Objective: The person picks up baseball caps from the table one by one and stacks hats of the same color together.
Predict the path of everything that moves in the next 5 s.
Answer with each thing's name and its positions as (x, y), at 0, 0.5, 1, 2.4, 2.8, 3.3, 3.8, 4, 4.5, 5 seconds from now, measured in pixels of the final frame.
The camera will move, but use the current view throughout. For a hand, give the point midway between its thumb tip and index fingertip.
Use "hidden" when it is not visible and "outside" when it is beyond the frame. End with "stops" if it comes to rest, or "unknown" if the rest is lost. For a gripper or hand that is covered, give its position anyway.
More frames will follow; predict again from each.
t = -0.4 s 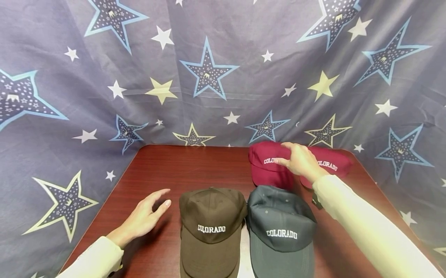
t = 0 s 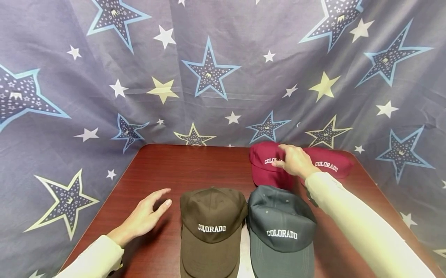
red Colorado baseball cap: (271, 164) (271, 165) (271, 168) (279, 152) (288, 149) (312, 166) (329, 188) (337, 198) (354, 220) (356, 236)
right hand: (269, 154) (267, 156) (265, 159) (283, 134) (294, 130) (315, 145) (333, 164) (339, 172) (351, 192) (351, 213)

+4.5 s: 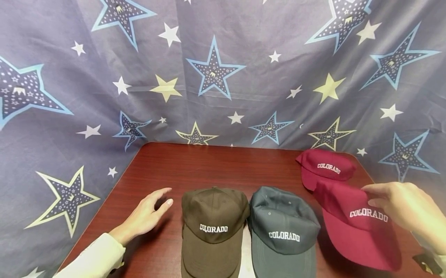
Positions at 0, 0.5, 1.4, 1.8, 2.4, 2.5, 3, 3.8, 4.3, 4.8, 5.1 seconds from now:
red Colorado baseball cap: (358, 223) (359, 239) (353, 247) stops
red Colorado baseball cap: (327, 168) (327, 168) (327, 168) (327, 168) (327, 168) (327, 168) (327, 168) (327, 168) (327, 168) (329, 179) (329, 183)
right hand: (355, 195) (355, 216) (351, 225) (349, 215) (332, 176) (332, 172) (326, 162) (316, 155) (315, 157) (315, 167) (317, 166)

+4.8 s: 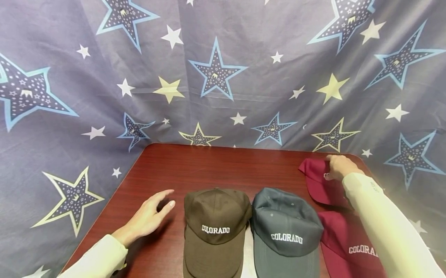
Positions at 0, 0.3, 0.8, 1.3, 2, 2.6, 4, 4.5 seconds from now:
red Colorado baseball cap: (328, 179) (329, 182) (332, 181) (340, 170) (355, 188) (367, 218) (361, 241) (357, 247)
right hand: (319, 168) (320, 166) (323, 161) (331, 149) (347, 161) (355, 189) (346, 214) (339, 222)

